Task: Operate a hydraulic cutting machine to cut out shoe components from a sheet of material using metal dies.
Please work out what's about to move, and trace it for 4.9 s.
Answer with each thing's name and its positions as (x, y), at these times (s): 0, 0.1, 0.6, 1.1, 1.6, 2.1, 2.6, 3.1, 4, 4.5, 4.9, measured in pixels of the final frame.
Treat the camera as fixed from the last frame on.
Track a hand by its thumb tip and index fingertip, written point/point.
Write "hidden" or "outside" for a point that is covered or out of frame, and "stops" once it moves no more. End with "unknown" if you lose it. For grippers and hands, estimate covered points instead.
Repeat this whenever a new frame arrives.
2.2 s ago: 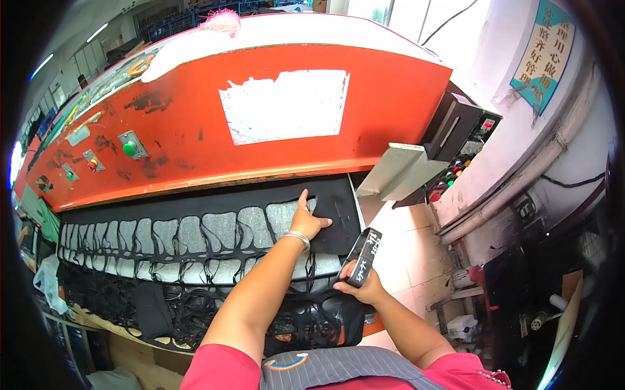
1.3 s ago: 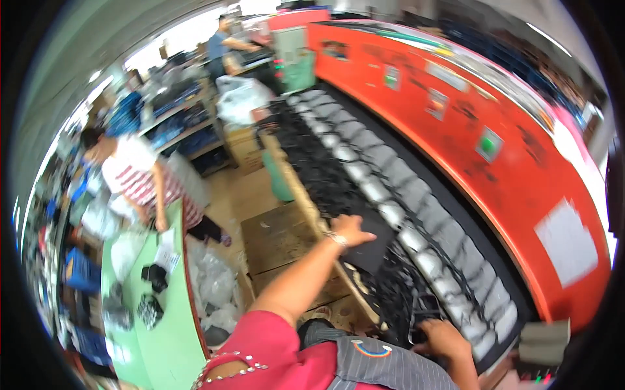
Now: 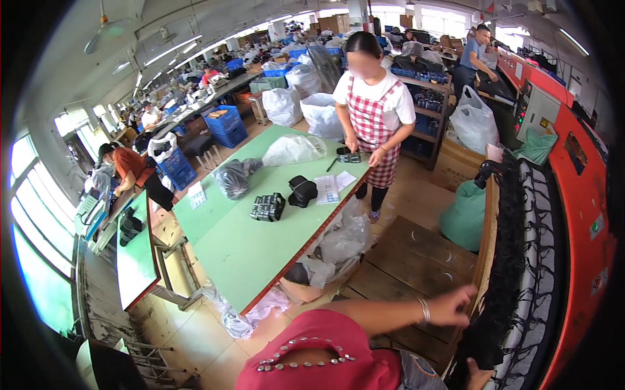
stack of black cut fabric pieces: (482, 346) (483, 343) (493, 309) (499, 269) (500, 228) (488, 184) (468, 169) (441, 155) (409, 136) (409, 136) (413, 145)
left hand: (464, 323)/(475, 290) (390, 245)/(382, 219) (264, 190)/(246, 177) (273, 198)/(265, 188) (307, 183)/(298, 171) (366, 162)/(351, 148) (461, 174)/(464, 188) (389, 167)/(381, 172) (418, 147)/(427, 157) (417, 150)/(428, 160) (415, 148)/(421, 157)
right hand: (469, 360)/(484, 350) (469, 358)/(484, 349) (496, 348)/(515, 348) unknown

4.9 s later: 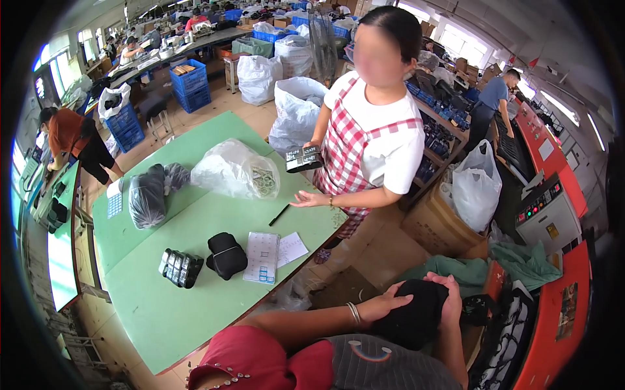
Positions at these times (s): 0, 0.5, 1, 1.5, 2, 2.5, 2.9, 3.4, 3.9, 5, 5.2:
stack of black cut fabric pieces: (414, 312) (414, 310) (421, 304) (407, 309) (402, 298) (404, 297) (402, 303) (419, 301) (414, 311) (421, 298) (416, 293)
left hand: (413, 294)/(414, 288) (411, 307)/(413, 285) (418, 310)/(422, 281) (408, 307)/(409, 312) (400, 298)/(394, 304) (272, 269)/(275, 275) (357, 301)/(361, 300) outside outside (401, 358)/(423, 337) (401, 284)/(399, 253)
right hand: (451, 278)/(436, 280) (450, 280)/(440, 280) (453, 273)/(439, 266) (442, 281)/(434, 267) (409, 302)/(407, 282) (411, 306)/(405, 291) (407, 316)/(406, 295) (417, 324)/(419, 307) (414, 328)/(418, 311) (416, 321)/(419, 303) (417, 306)/(420, 285)

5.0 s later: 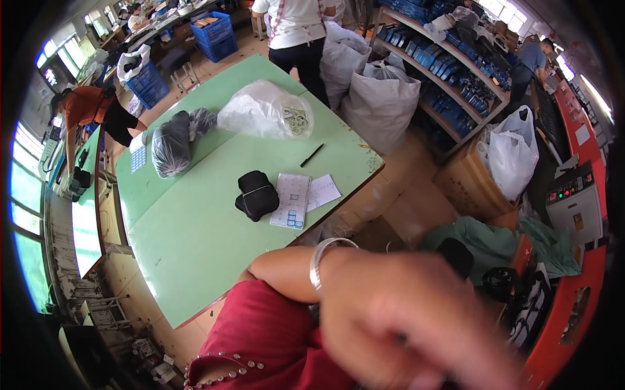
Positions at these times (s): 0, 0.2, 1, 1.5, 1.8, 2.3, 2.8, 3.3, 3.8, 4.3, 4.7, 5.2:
stack of black cut fabric pieces: (453, 258) (450, 251) (404, 246) (275, 248) (243, 252) hidden hidden hidden hidden hidden hidden hidden
large black fabric sheet: (527, 317) (527, 317) (527, 317) (527, 317) (527, 317) (527, 317) (527, 317) outside outside outside outside outside
left hand: (449, 333)/(476, 309) (440, 239)/(439, 204) (407, 233)/(408, 232) (272, 239)/(269, 241) (247, 246)/(236, 253) (355, 188)/(355, 185) (455, 240)/(459, 230) (488, 359)/(495, 354) (495, 353)/(504, 346) (498, 345)/(503, 339) (496, 338)/(501, 333) (506, 347)/(504, 347)
right hand: (445, 283)/(450, 264) (450, 267)/(454, 244) (426, 210)/(428, 191) (419, 282)/(432, 269) (410, 311)/(426, 301) (404, 306)/(427, 299) outside outside outside outside outside outside

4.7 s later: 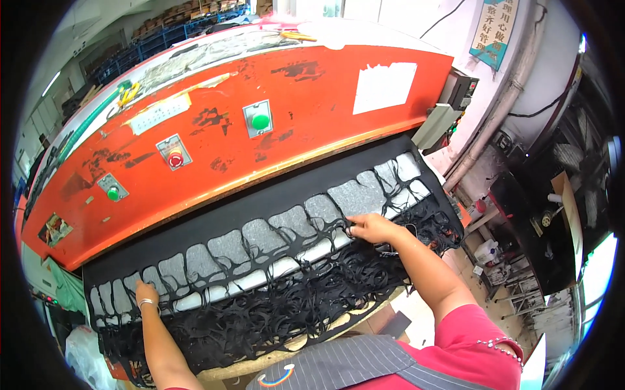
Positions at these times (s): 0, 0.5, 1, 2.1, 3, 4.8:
metal cutting die: (396, 240) (396, 240) (396, 240) (396, 240) (396, 240) (165, 308)
large black fabric sheet: (262, 229) (231, 239) (221, 248) (264, 238) (278, 232) (97, 346)
left hand: (147, 285)/(141, 283) (136, 268)/(138, 274) (136, 261)/(139, 265) (139, 286)/(136, 295) (142, 301)/(144, 315) (149, 347)/(142, 303)
right hand: (354, 225)/(350, 215) (380, 164)/(390, 166) (379, 157)/(382, 160) (385, 184)/(393, 188) (397, 200)/(405, 203) (163, 313)/(163, 306)

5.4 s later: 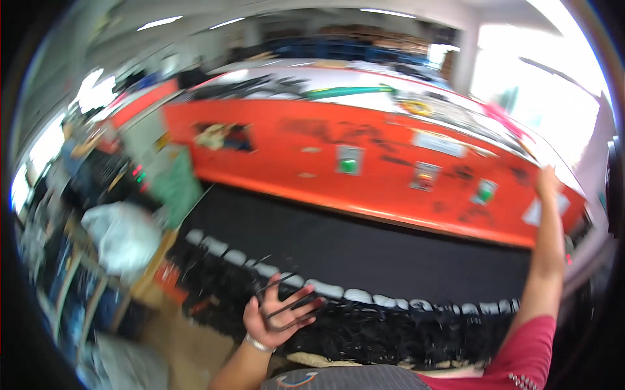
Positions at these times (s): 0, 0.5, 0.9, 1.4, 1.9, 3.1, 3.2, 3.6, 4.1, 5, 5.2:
metal cutting die: (288, 304) (302, 303) (280, 297) (214, 315) hidden (216, 304) (212, 297) (210, 285) (199, 284) (215, 236) (252, 225)
white foam pad: (542, 154) (475, 213) (355, 278) (220, 314) (186, 331) (200, 285) (197, 284) (206, 258) (202, 262) (286, 143) (346, 82)
left hand: (253, 298)/(279, 275) (259, 322)/(284, 314) (221, 320)/(241, 300) (178, 319)/(201, 310) (164, 322)/(178, 317) (180, 286)/(204, 281) (176, 279)/(198, 273) (163, 269)/(181, 261) (156, 268)/(173, 260) (198, 229)/(196, 217) (245, 227)/(232, 208)
right hand: (542, 175)/(543, 176) (389, 174)/(389, 167) (338, 236)/(335, 226) (282, 305)/(273, 293) (201, 306)/(204, 304) (241, 279)/(251, 290) (238, 283)/(249, 294) (248, 262)/(255, 272) (240, 269)/(247, 276) (333, 168)/(332, 181) (381, 97)/(375, 107)

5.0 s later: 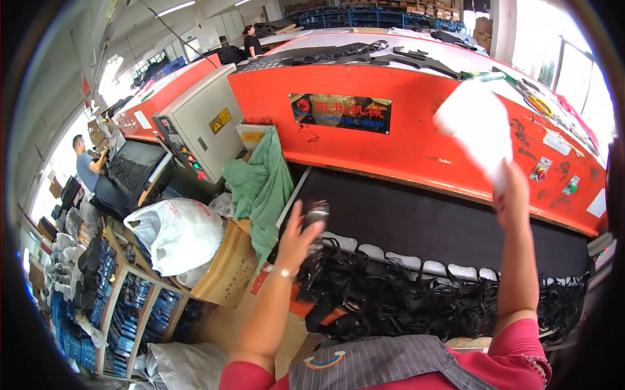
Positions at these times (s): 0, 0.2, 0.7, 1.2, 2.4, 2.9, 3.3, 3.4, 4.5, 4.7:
metal cutting die: (315, 222) (348, 204) (349, 214) (325, 207) hidden hidden hidden hidden (338, 194) (332, 197)
white foam pad: (476, 127) (510, 71) (504, 85) (504, 85) (504, 85) (504, 85) (504, 85) hidden hidden hidden
left hand: (320, 223)/(304, 204) (366, 212)/(343, 189) (301, 229)/(298, 218) (302, 232)/(298, 221) (503, 195)/(499, 194) (435, 212)/(426, 215) (409, 244)/(400, 252) (414, 248)/(405, 252) (321, 226)/(317, 204) (320, 224)/(311, 202)
right hand: (507, 159)/(501, 170) (531, 93)/(524, 100) (344, 245)/(363, 218) (330, 235)/(338, 215) (581, 189)/(582, 189) unknown

